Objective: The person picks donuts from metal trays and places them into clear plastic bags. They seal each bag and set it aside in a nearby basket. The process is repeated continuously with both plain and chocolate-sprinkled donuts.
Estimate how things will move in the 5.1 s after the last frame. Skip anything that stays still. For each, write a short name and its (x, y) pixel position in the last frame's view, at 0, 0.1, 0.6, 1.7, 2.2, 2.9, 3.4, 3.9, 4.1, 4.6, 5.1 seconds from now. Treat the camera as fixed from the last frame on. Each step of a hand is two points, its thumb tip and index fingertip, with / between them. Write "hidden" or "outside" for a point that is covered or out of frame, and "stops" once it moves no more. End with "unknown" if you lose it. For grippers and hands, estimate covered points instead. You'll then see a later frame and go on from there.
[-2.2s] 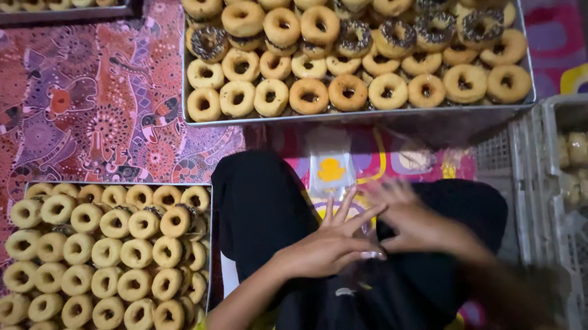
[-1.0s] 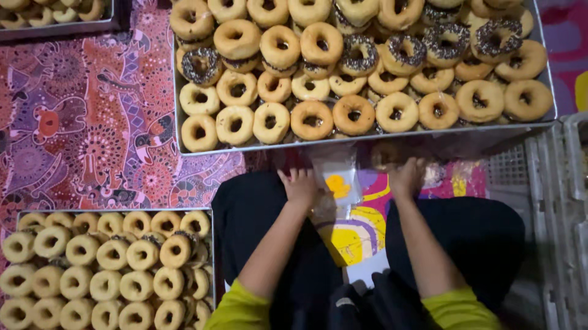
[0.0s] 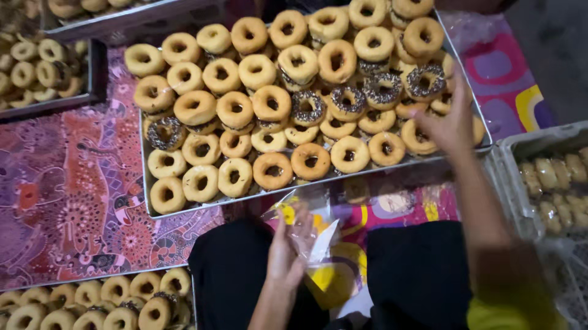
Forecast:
chocolate-sprinkled donut: (425, 82) (430, 83) (358, 232) outside outside (339, 208) (355, 202) stops
clear plastic bag with yellow logo: (301, 225) (312, 219) (338, 224) outside outside (339, 208) (355, 202) stops
clear plastic bag with yellow logo: hidden hidden hidden hidden hidden hidden (344, 280) (337, 300) (336, 300) (326, 301) (325, 273)
left hand: (277, 213)/(298, 205) (291, 203)/(314, 197) (317, 211)/(338, 199) outside/(344, 325) (289, 306)/(302, 303) (312, 284)/(308, 271) (336, 287)/(337, 283) (317, 293)/(323, 282) (336, 278)/(335, 264) (319, 252)/(323, 255) (317, 257)/(321, 253)
right hand: (408, 115)/(456, 69) (418, 101)/(467, 42) (357, 259)/(412, 213) (396, 264)/(392, 244) (326, 310)/(316, 303) (352, 210)/(357, 198) (360, 294)/(344, 250) (353, 265)/(351, 260) (346, 281)/(349, 271) (341, 273)/(348, 258) (332, 267)/(339, 229)

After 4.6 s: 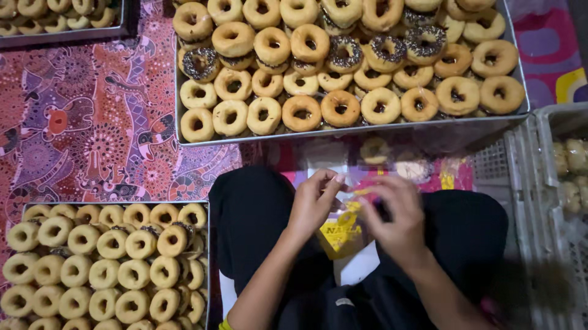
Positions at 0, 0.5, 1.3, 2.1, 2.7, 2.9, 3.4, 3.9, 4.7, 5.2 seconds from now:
donut in clear wrapper: hidden hidden hidden hidden hidden hidden hidden hidden (381, 152) (425, 172)
chocolate-sprinkled donut: (374, 150) (374, 150) (374, 150) (374, 150) (374, 150) (374, 150) (374, 150) (374, 150) (386, 147) (444, 178)
chocolate-sprinkled donut: (425, 43) (425, 43) (425, 43) (368, 172) (371, 226) (377, 238) (321, 215) (277, 197) (383, 147) (435, 187)
clear plastic bag with yellow logo: (374, 150) (374, 150) (374, 150) (374, 150) (374, 150) (374, 150) (374, 150) (374, 150) (386, 147) (444, 178)
clear plastic bag with yellow logo: (344, 220) (345, 195) (311, 153) (353, 162) (368, 219) (376, 233) (378, 283) (277, 200) (382, 148) (432, 187)
left hand: (341, 177)/(344, 182) (341, 175)/(344, 176) (294, 132)/(315, 130) (354, 157)/(353, 146) (363, 206)/(355, 187) (368, 217)/(374, 212) (362, 260)/(374, 256) (270, 226)/(266, 226) (371, 152)/(369, 146) (389, 200)/(397, 211)
right hand: (361, 195)/(370, 181) (352, 192)/(362, 159) (398, 122)/(419, 91) (375, 193)/(435, 138) (388, 201)/(385, 193) (396, 226)/(389, 209) (379, 274)/(372, 246) (308, 213)/(305, 210) (388, 151)/(387, 151) (443, 192)/(440, 172)

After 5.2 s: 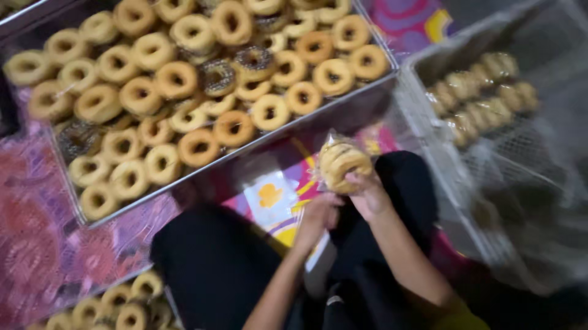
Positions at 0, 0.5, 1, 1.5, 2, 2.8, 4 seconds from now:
donut in clear wrapper: (338, 159) (490, 164) hidden hidden hidden hidden hidden
chocolate-sprinkled donut: (343, 165) (483, 170) hidden hidden hidden hidden hidden
chocolate-sprinkled donut: (349, 171) (473, 175) hidden hidden hidden hidden hidden
chocolate-sprinkled donut: (254, 61) (254, 61) (254, 61) (254, 61) (254, 61) (259, 184) (272, 299)
clear plastic bag with yellow logo: (343, 165) (483, 170) hidden hidden hidden hidden hidden
clear plastic bag with yellow logo: (349, 171) (472, 175) hidden hidden hidden hidden hidden
clear plastic bag with yellow logo: (267, 193) (267, 193) (267, 193) (270, 203) (186, 222) (224, 193) (268, 303)
right hand: (357, 173)/(353, 154) (508, 174)/(526, 159) (352, 162)/(351, 150) (262, 188)/(261, 183) (257, 143)/(262, 121) (254, 210)/(265, 150) (291, 295)/(283, 274)

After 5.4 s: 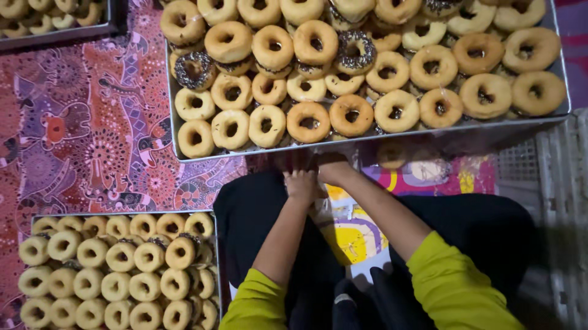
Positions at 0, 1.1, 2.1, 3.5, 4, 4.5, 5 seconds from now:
chocolate-sprinkled donut: (355, 52) (373, 223) (377, 242) (369, 284) (352, 285) (335, 285) (277, 226)
clear plastic bag with yellow logo: (329, 192) (316, 185) (370, 221) (367, 288) (351, 289) (335, 290) (277, 229)
left hand: (323, 194)/(312, 173) (289, 187)/(316, 174) (358, 221)/(354, 202) (359, 257)/(364, 247) (360, 304)/(369, 296) (318, 254)/(321, 252) (264, 250)/(262, 251)
right hand: (321, 174)/(318, 169) (365, 233)/(437, 167) (374, 251)/(442, 215) (372, 261)/(367, 246) (370, 278)/(356, 264) (345, 253)/(341, 244) (303, 233)/(302, 231)

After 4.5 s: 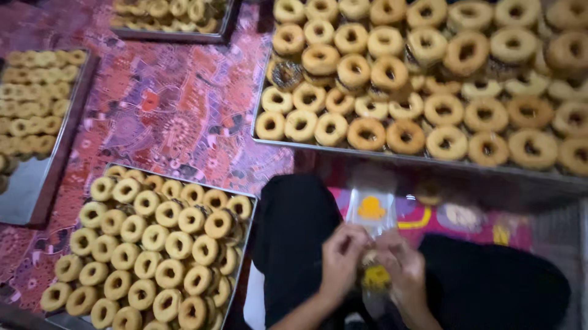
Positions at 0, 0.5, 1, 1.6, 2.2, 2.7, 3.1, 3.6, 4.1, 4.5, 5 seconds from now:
chocolate-sprinkled donut: (374, 270) (325, 212) (430, 201) (439, 201) stops
chocolate-sprinkled donut: (390, 73) (390, 73) (390, 73) (390, 73) (395, 86) (391, 228) (403, 228) (414, 260) (393, 264) (379, 266) (366, 231)
clear plastic bag with yellow logo: (374, 273) (325, 214) (430, 201) (439, 201) stops
clear plastic bag with yellow logo: (370, 207) (370, 207) (370, 207) (370, 222) (328, 202) (374, 188) (397, 204) (413, 254) (391, 264) (377, 270) (365, 231)
left hand: (364, 237)/(366, 238) (308, 231)/(304, 232) (355, 217)/(354, 203) (357, 212)/(359, 196) (310, 177)/(325, 175) (354, 162)/(376, 159) (401, 201)/(404, 187) (402, 232)/(413, 233) (427, 322)/(436, 321) (357, 239)/(364, 239) (346, 238)/(343, 229)
right hand: (383, 253)/(380, 245) (343, 230)/(342, 229) (429, 205)/(441, 203) (369, 201)/(373, 197) (388, 102)/(399, 87) (418, 223)/(398, 212) (415, 226)/(426, 202) (445, 243)/(439, 230) (432, 307)/(428, 275) (399, 242)/(388, 237) (381, 237)/(380, 230)

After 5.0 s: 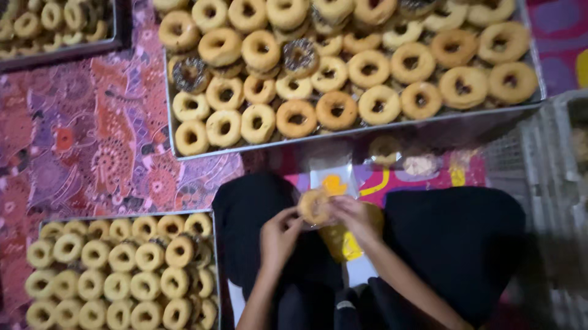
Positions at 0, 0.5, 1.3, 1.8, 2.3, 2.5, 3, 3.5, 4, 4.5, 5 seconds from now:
chocolate-sprinkled donut: (385, 149) (405, 176) hidden hidden hidden hidden hidden hidden hidden hidden hidden
chocolate-sprinkled donut: (315, 207) (403, 175) hidden hidden hidden hidden hidden hidden hidden hidden hidden
chocolate-sprinkled donut: (299, 57) (299, 57) (299, 57) (299, 57) (299, 57) (299, 57) (299, 57) (299, 57) (340, 193) (342, 186) (368, 270)
clear plastic bag with yellow logo: (385, 149) (405, 176) hidden hidden hidden hidden hidden hidden hidden hidden hidden
clear plastic bag with yellow logo: (315, 207) (408, 174) hidden hidden hidden hidden hidden hidden hidden hidden hidden
clear plastic bag with yellow logo: (333, 182) (333, 182) (333, 182) (325, 194) (330, 200) (327, 207) (338, 210) (245, 168) (304, 170) (337, 190) (367, 277)
left hand: (298, 221)/(294, 211) (379, 185)/(379, 174) (259, 201)/(256, 189) (310, 182)/(314, 176) (321, 194)/(321, 189) (324, 190)/(334, 194) (326, 199)/(324, 189) (217, 165)/(235, 148) (262, 164)/(289, 149) (332, 191)/(336, 178) (353, 266)/(360, 260)
right hand: (333, 206)/(331, 199) (406, 182)/(406, 165) unknown

